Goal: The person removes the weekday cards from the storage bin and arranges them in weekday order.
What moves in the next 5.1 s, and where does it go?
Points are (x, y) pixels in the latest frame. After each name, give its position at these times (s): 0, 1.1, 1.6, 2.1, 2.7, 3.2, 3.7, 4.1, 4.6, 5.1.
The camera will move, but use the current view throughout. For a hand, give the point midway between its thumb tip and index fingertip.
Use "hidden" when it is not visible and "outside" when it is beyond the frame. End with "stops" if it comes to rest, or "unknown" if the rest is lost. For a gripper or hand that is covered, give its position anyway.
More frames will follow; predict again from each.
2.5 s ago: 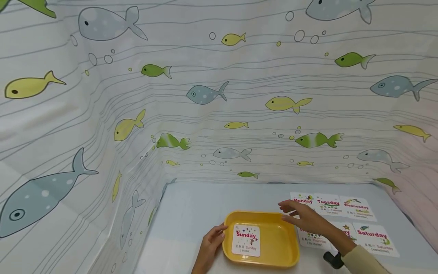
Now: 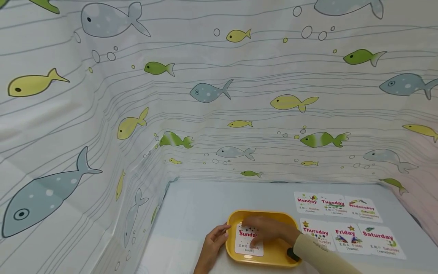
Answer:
Sunday card: (249, 239) (249, 240) (250, 239) (250, 236) (262, 231) (291, 228) (328, 243) (335, 263) (332, 273) (329, 273)
right hand: (242, 238) (239, 244) (239, 242) (242, 233) (254, 224) (285, 220) (320, 233) (327, 255) (323, 271) (320, 271)

